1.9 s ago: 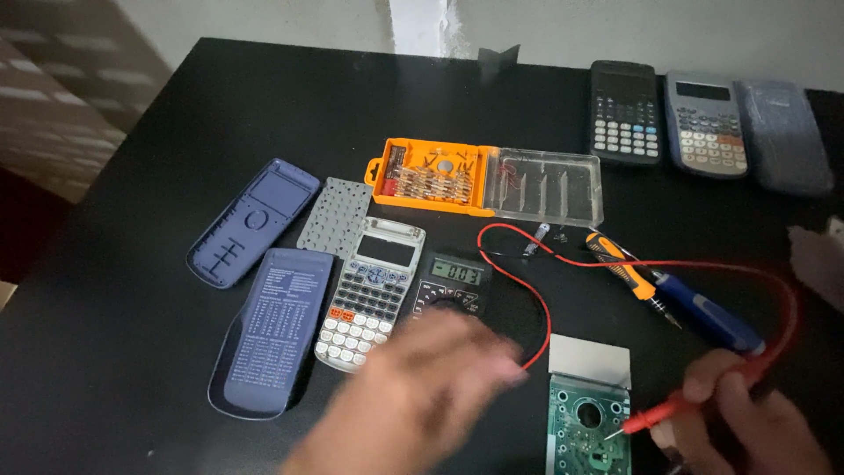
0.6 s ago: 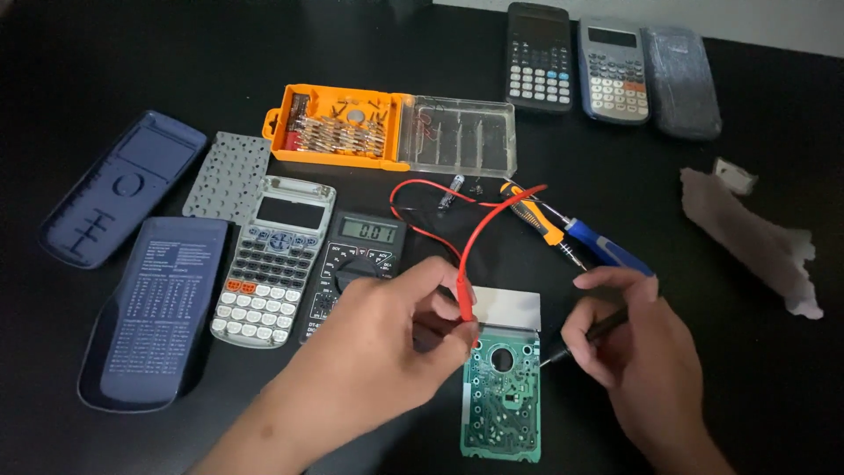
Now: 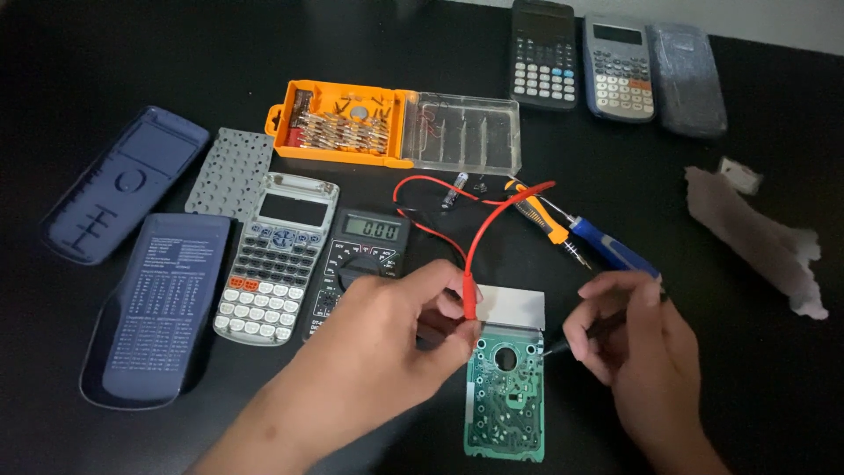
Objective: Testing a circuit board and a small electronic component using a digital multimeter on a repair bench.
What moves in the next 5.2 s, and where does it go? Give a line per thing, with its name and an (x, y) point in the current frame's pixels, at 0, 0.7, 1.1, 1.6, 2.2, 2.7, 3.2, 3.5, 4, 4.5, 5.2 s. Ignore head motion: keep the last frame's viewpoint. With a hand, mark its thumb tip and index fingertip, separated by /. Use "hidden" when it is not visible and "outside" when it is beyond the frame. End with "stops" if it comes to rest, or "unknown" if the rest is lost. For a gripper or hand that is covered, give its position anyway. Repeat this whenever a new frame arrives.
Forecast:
right hand: (644, 275)/(584, 293) (639, 279)/(582, 299) (636, 280)/(581, 299) (637, 279)/(582, 299) (630, 296)/(580, 315) (625, 297)/(574, 316) (624, 295)/(576, 315) (626, 296)/(575, 315) stops

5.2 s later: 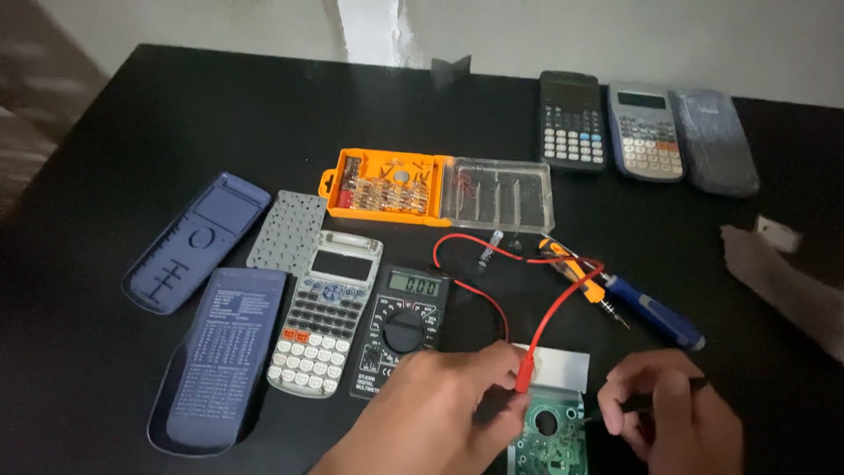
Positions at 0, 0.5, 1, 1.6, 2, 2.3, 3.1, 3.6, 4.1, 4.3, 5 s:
red test probe with lead: (524, 376) (522, 376) (530, 384) (560, 389) (597, 460) (557, 438) (488, 403) (481, 375) (490, 344) (503, 346) (513, 376)
black test probe with lead: (637, 404) (632, 403) (637, 403) hidden hidden hidden (664, 396) (657, 413) (644, 414) (643, 416) (630, 418)
left hand: (517, 408)/(515, 393) (518, 411)/(517, 378) (522, 414)/(519, 388) (533, 421)/(543, 400) outside/(593, 431) (574, 464)/(566, 419) (482, 415)/(451, 407) (520, 357)/(525, 389) (500, 349)/(503, 398) (519, 359)/(540, 390) (536, 385)/(531, 385)
right hand: (672, 366)/(614, 382) (641, 351)/(614, 431) (630, 369)/(612, 423) (689, 393)/(669, 361) (690, 392)/(614, 345) (585, 397)/(572, 334) (654, 383)/(653, 400) (619, 423)/(597, 402) (614, 419)/(591, 415) (614, 419)/(593, 416) (599, 428)/(585, 405)

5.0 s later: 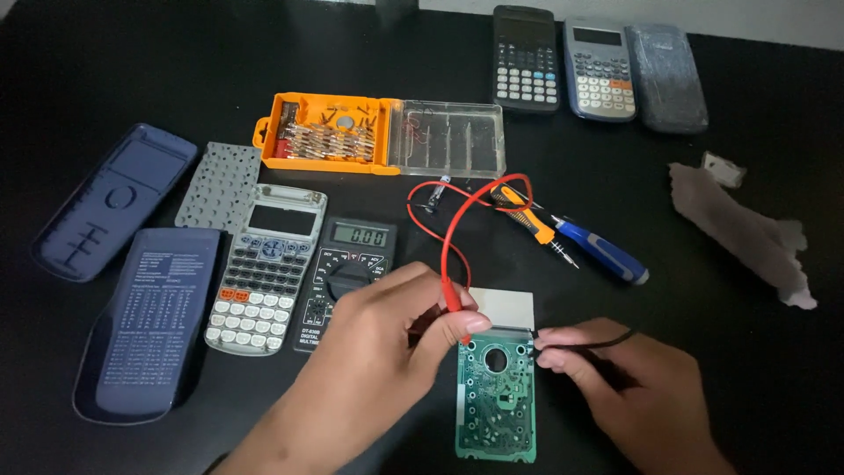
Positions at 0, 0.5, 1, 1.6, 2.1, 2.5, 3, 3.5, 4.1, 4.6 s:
red test probe with lead: (455, 309) (458, 310) (457, 315) (464, 318) (465, 320) (465, 320) (461, 310) (455, 310) (467, 326) (462, 317)
black test probe with lead: (578, 347) (576, 360) (573, 359) (571, 357) (570, 357) (574, 357) (574, 359) (555, 307) (525, 304) (508, 306)
left hand: (477, 315)/(474, 317) (482, 324)/(476, 325) (479, 324)/(463, 337) (486, 330)/(464, 341) (484, 333)/(476, 337) (486, 333)/(473, 338) (477, 318)/(457, 327) (440, 358)/(422, 323) (417, 371)/(425, 348) (427, 361)/(427, 344)
right hand: (549, 359)/(536, 339) (546, 359)/(532, 337) (553, 360)/(543, 326) (545, 354)/(534, 331) (544, 349)/(535, 339) (546, 358)/(539, 342) (543, 356)/(538, 348) (549, 314)/(537, 303) (504, 312)/(492, 292) (509, 312)/(503, 298)

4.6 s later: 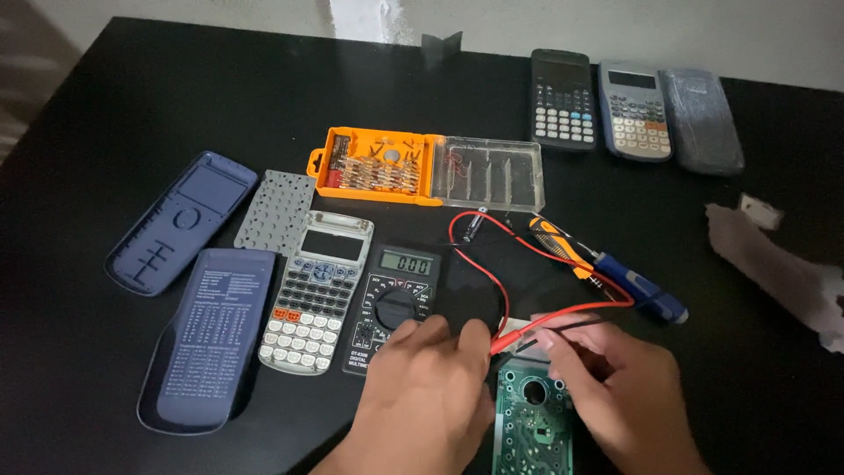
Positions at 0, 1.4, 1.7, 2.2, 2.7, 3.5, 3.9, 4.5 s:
red test probe with lead: (498, 346) (485, 332) (479, 332) (480, 317) (541, 376) (600, 433) (831, 427) outside
black test probe with lead: (543, 336) (560, 375) (581, 379) (504, 345) (547, 417) (621, 416) outside hidden
left hand: (463, 387)/(465, 370) (551, 398)/(482, 378) (567, 405)/(556, 362) (523, 379)/(491, 345) (526, 415)/(512, 375) (489, 428)/(468, 367) (435, 358)/(390, 276) (462, 362)/(456, 343)
right hand: (544, 343)/(537, 328) (629, 316)/(585, 330) (613, 309)/(572, 298) (528, 333)/(511, 298) (562, 338)/(519, 318) (637, 374)/(602, 381) (836, 384)/(757, 418) outside

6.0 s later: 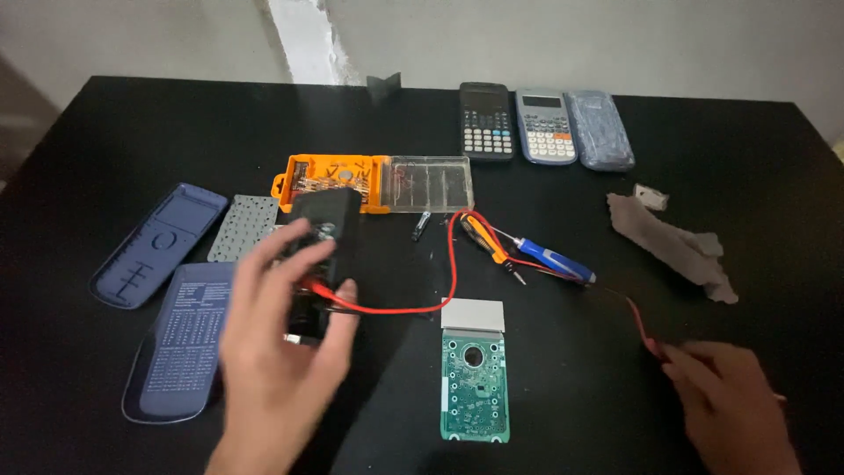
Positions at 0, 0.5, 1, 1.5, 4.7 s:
black digital multimeter: (314, 261) (274, 278) (259, 289) (251, 290) (762, 450)
red test probe with lead: (686, 365) (670, 361) hidden hidden (716, 352)
left hand: (345, 292)/(327, 248) (308, 300)/(281, 274) (290, 310)/(255, 287) (284, 311)/(243, 283) (645, 431)/(666, 429)
right hand: (669, 374)/(668, 350) (659, 370)/(652, 330) (657, 361)/(667, 313) (647, 345)/(671, 290) outside

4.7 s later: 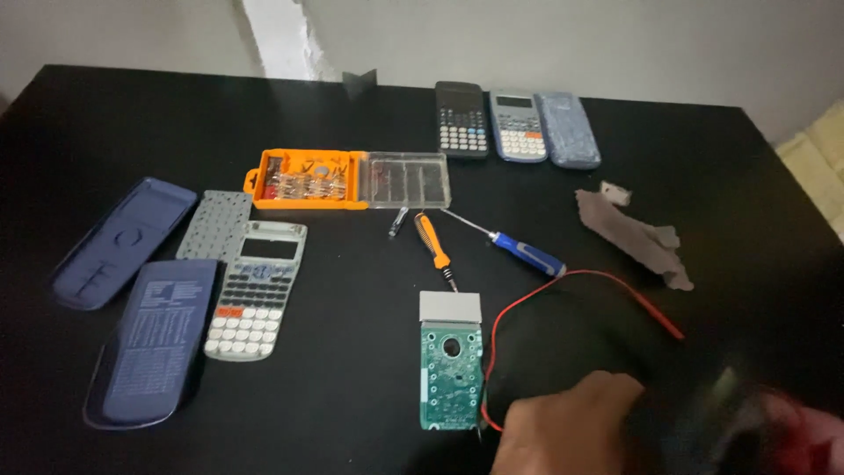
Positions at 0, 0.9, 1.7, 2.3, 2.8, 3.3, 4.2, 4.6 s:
black digital multimeter: (719, 429) (660, 392) (659, 360) (363, 327) (342, 353) (335, 364) (341, 359) (341, 359)
left hand: (616, 414)/(635, 411) (654, 430)/(609, 449) (599, 377)/(572, 311) (354, 322)/(337, 272) (331, 350)/(296, 297) (341, 376)/(331, 332) (397, 246)/(386, 240) (400, 229)/(395, 230)
right hand: (835, 403)/(841, 411) (707, 404)/(735, 373) (656, 417)/(719, 412) (436, 452)/(436, 382) (415, 399)/(428, 329) (347, 435)/(374, 325) unknown

